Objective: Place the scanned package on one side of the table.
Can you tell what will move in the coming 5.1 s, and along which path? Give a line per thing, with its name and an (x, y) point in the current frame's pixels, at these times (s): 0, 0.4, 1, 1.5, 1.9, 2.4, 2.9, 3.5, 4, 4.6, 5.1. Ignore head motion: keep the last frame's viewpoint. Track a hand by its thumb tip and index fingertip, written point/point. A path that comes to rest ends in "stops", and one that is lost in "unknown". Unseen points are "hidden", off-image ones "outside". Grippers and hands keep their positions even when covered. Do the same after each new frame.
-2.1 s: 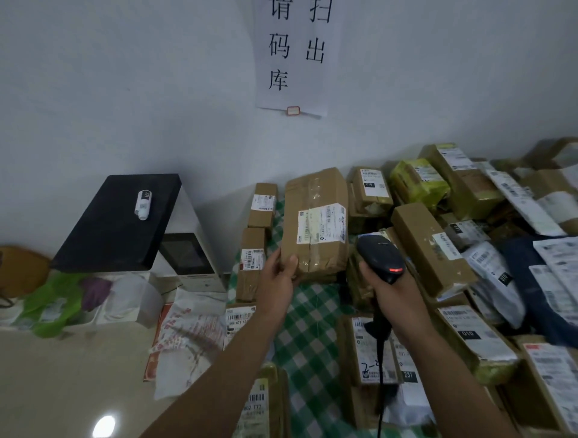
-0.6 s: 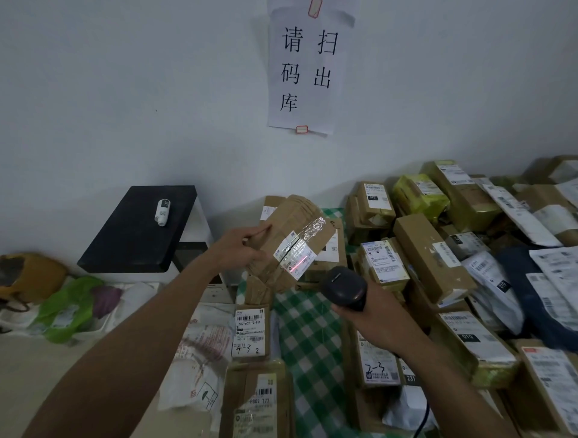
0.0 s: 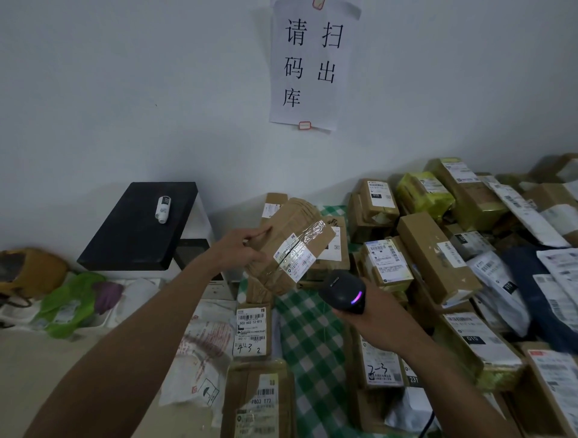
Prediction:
black handheld barcode scanner: (344, 294) (363, 295) (367, 311) (367, 325) (368, 318) (373, 305) (392, 287) (405, 279) (380, 274) (349, 261) (345, 259)
worn taped brown box with sideways label: (291, 246) (312, 283) (323, 331) (321, 337) (314, 326) (313, 331) stops
flat brown box with 010 label and handwriting: (332, 244) (332, 244) (332, 244) (332, 244) (332, 244) (333, 235) (335, 230) (347, 253) (324, 240) (305, 241) (294, 237)
left hand: (268, 258)/(271, 223) (301, 296)/(292, 273) (311, 321)/(304, 298) (318, 352)/(320, 294) (316, 334)/(317, 295) (328, 258)/(315, 255) (326, 257)/(320, 251) (338, 291)/(313, 259) (324, 276)/(293, 234) (305, 274)/(279, 235) (294, 267)/(271, 230)
right hand: (333, 310)/(339, 283) (348, 309)/(352, 289) (352, 321)/(355, 313) (352, 332)/(356, 318) (354, 325)/(357, 320) (360, 312)/(363, 304) (373, 290)/(378, 282) (372, 286)/(383, 267) (362, 278)/(364, 269) (331, 266)/(331, 268) (328, 264)/(327, 265)

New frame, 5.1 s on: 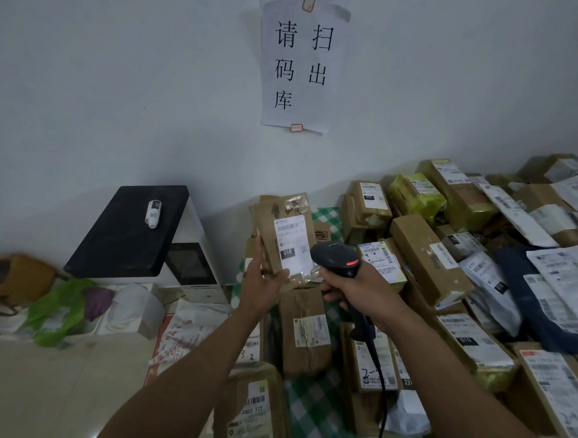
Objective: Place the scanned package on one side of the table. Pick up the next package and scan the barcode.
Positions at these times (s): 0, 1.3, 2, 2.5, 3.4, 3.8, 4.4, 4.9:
black handheld barcode scanner: (338, 264) (349, 271) (365, 272) (356, 256) (352, 248) (368, 237) (388, 220) (358, 225)
flat brown box with 010 label and handwriting: (286, 241) (295, 281) (311, 319) stops
flat brown box marked 5-1: (309, 235) (309, 235) (309, 235) (327, 235) (316, 231) (325, 205) (344, 194) (317, 200)
left hand: (287, 271)/(264, 234) (281, 296)/(283, 278) (329, 311)/(306, 265) (320, 265)/(303, 253) (304, 265)/(294, 256) (306, 239)/(297, 222) (329, 247)/(312, 215) (309, 247)/(294, 220)
right hand: (321, 269)/(320, 270) (334, 276)/(334, 272) (351, 278)/(350, 276) (344, 263)/(344, 263) (341, 254)/(340, 257) (354, 241)/(354, 241) (371, 222)/(375, 212) (343, 231)/(341, 229)

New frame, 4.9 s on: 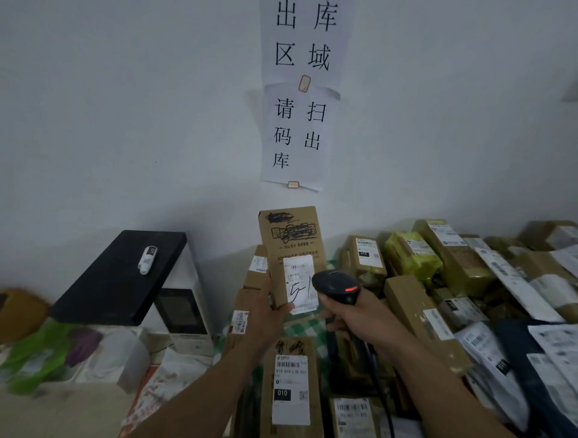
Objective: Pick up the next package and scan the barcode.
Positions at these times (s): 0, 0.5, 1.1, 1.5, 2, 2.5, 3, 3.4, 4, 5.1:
black handheld barcode scanner: (338, 289) (329, 289) (314, 292) (294, 295) (284, 300) (314, 302) (347, 307) (398, 320) (405, 334) (340, 312)
flat brown box marked 5-1: (294, 262) (291, 264) (257, 265) (245, 283) (238, 304) (292, 295) (290, 307) stops
small yellow-taped box with blue-printed label: (373, 323) (373, 323) (373, 323) (373, 323) (373, 323) (373, 323) (373, 323) (369, 329) (364, 319) (305, 297)
left hand: (292, 307)/(279, 276) (287, 307)/(279, 278) (248, 301)/(238, 277) (237, 311)/(231, 296) (223, 329)/(224, 315) (280, 314)/(278, 304) (298, 312)/(296, 305) (380, 343)/(359, 319) (370, 347)/(348, 312) (305, 329)/(291, 282)
right hand: (321, 295)/(321, 292) (313, 296)/(314, 298) (299, 297)/(301, 291) (281, 300)/(283, 296) (271, 306)/(274, 300) (301, 307)/(303, 302) (332, 311)/(334, 310) (381, 319)/(382, 318) (387, 334)/(388, 329) (324, 320)/(325, 320)

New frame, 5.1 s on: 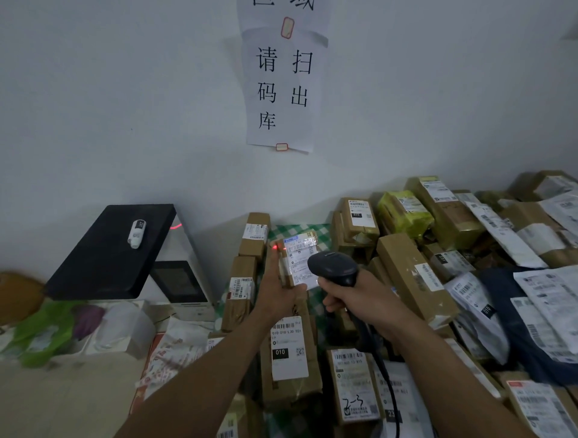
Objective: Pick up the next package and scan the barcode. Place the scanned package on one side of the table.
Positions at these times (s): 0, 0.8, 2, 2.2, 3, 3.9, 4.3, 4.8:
black handheld barcode scanner: (335, 271) (298, 281) (349, 318) (369, 326) (402, 353) (397, 296) (390, 291) (383, 288)
small yellow-taped box with blue-printed label: (300, 260) (235, 278) (239, 297) stops
small brown box marked 2-3: (354, 386) (354, 386) (354, 386) (354, 386) (365, 365) (350, 288) (345, 283) (325, 269)
left hand: (301, 290)/(285, 246) (233, 302)/(228, 268) (287, 363)/(260, 320) (293, 350)/(273, 306) (374, 373)/(365, 337) (350, 303)/(327, 256) (343, 298)/(320, 254) (325, 284)/(300, 244)
right hand: (320, 279)/(320, 280) (284, 289)/(284, 284) (334, 324)/(335, 318) (353, 332)/(352, 329) (382, 353)/(383, 350) (379, 296)/(378, 302) (374, 293)/(371, 291) (368, 289)/(364, 291)

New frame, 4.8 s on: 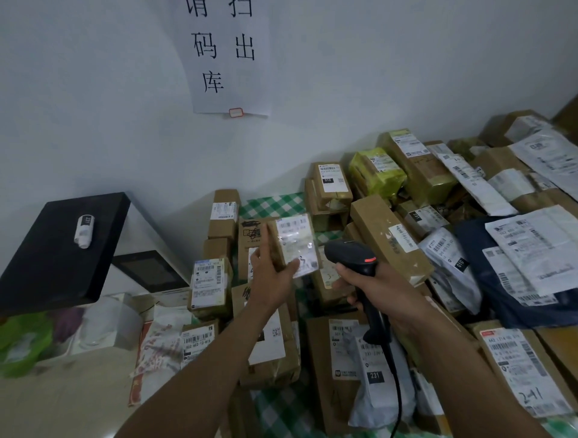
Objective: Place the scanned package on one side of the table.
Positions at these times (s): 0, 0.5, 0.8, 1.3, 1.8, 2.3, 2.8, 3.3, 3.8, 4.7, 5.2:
black handheld barcode scanner: (353, 261) (318, 256) (289, 247) (275, 247) (339, 251) (370, 275) (360, 250) (345, 233) (343, 232) (311, 237) (318, 246)
small brown box marked 2-3: (294, 246) (260, 238) (222, 209) (213, 236) stops
small brown box with yellowish label marked 3-1: (329, 274) (329, 274) (329, 274) (329, 274) (328, 268) (332, 267) (319, 237) (307, 225) (306, 224) (266, 244) (263, 245)
left hand: (296, 261)/(264, 222) (258, 248)/(244, 224) (220, 223)/(206, 199) (207, 237)/(206, 229) (311, 261)/(308, 247) (339, 292)/(318, 266) (323, 265)/(298, 234) (309, 256)/(290, 220) (307, 256)/(289, 220) (275, 264)/(250, 238) (286, 255)/(275, 243)
right hand: (337, 264)/(334, 266) (303, 263)/(303, 266) (276, 253)/(277, 252) (263, 254)/(264, 250) (324, 254)/(325, 251) (354, 278)/(355, 280) (345, 255)/(347, 262) (328, 238)/(326, 235) (325, 237)/(323, 234) (297, 244)/(297, 242) (306, 253)/(306, 250)

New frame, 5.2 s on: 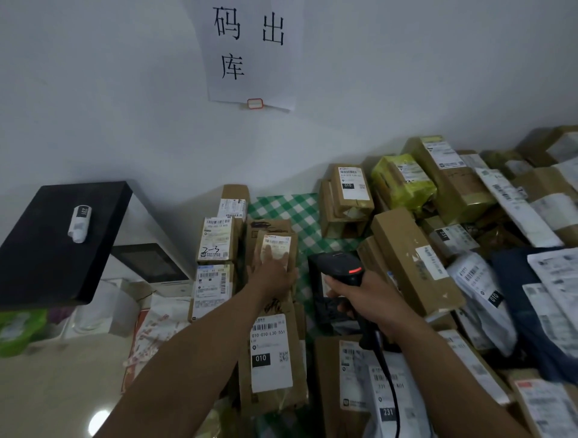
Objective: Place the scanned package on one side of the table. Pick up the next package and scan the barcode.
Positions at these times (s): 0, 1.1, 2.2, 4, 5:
black handheld barcode scanner: (341, 270) (442, 402) (451, 426) outside (439, 429)
small brown box with yellowish label marked 3-1: (275, 255) (274, 276) stops
white plastic mailer labelled 231: (396, 397) (392, 413) (366, 385) outside outside
wide brown box with red-cornered label: (345, 384) (345, 384) (345, 384) (345, 384) (359, 391)
left hand: (299, 267)/(286, 251) (391, 414)/(386, 400) (368, 406)/(337, 382) outside outside/(331, 410)
right hand: (327, 277)/(326, 271) (422, 409)/(421, 399) outside outside outside

